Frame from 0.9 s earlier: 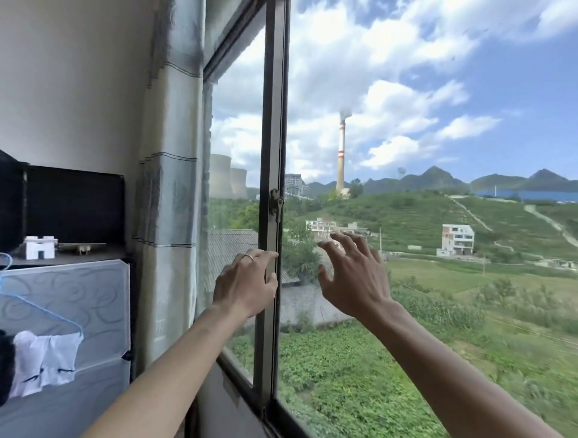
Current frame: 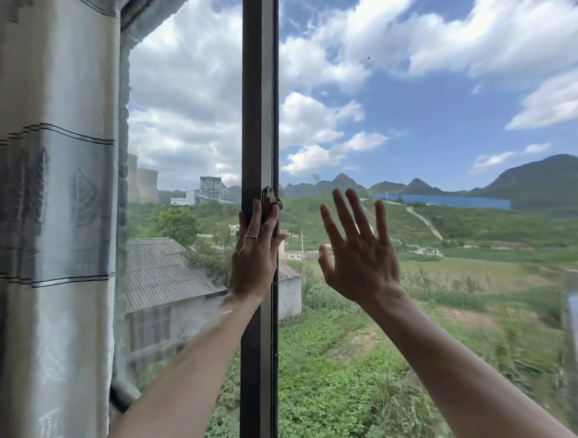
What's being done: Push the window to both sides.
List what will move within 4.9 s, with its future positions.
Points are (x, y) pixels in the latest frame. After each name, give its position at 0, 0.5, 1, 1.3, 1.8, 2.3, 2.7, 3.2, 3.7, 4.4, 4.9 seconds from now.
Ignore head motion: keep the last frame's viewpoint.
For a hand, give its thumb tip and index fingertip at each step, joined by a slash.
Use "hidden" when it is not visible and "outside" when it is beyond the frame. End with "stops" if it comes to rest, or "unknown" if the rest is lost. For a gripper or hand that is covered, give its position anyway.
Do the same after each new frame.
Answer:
dark-framed sliding glass window pane: (433, 217) (433, 217) (433, 217) (433, 217) (433, 217) (433, 217) (500, 305) (447, 315) (367, 301) (265, 284) (242, 268)
left hand: (286, 234)/(276, 204) (265, 206)/(263, 203) (280, 173)/(281, 175) (281, 179)/(281, 171) (434, 365)/(437, 338) outside outside outside outside outside/(418, 368) (406, 399)/(338, 342)
right hand: (322, 246)/(328, 200) (322, 246)/(328, 200) (322, 246)/(330, 201) (325, 253)/(326, 208) (538, 411)/(520, 361) unknown

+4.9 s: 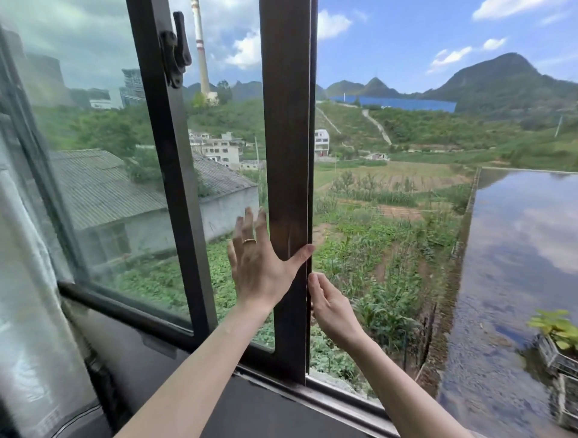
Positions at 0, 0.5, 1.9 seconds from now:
dark-framed sliding glass window pane: (176, 163) (147, 164) (114, 164)
left hand: (314, 242)/(261, 207) (275, 237)/(196, 204) (211, 229)/(179, 210)
right hand: (310, 275)/(298, 282) (273, 261)/(261, 276) (219, 246)/(215, 265)

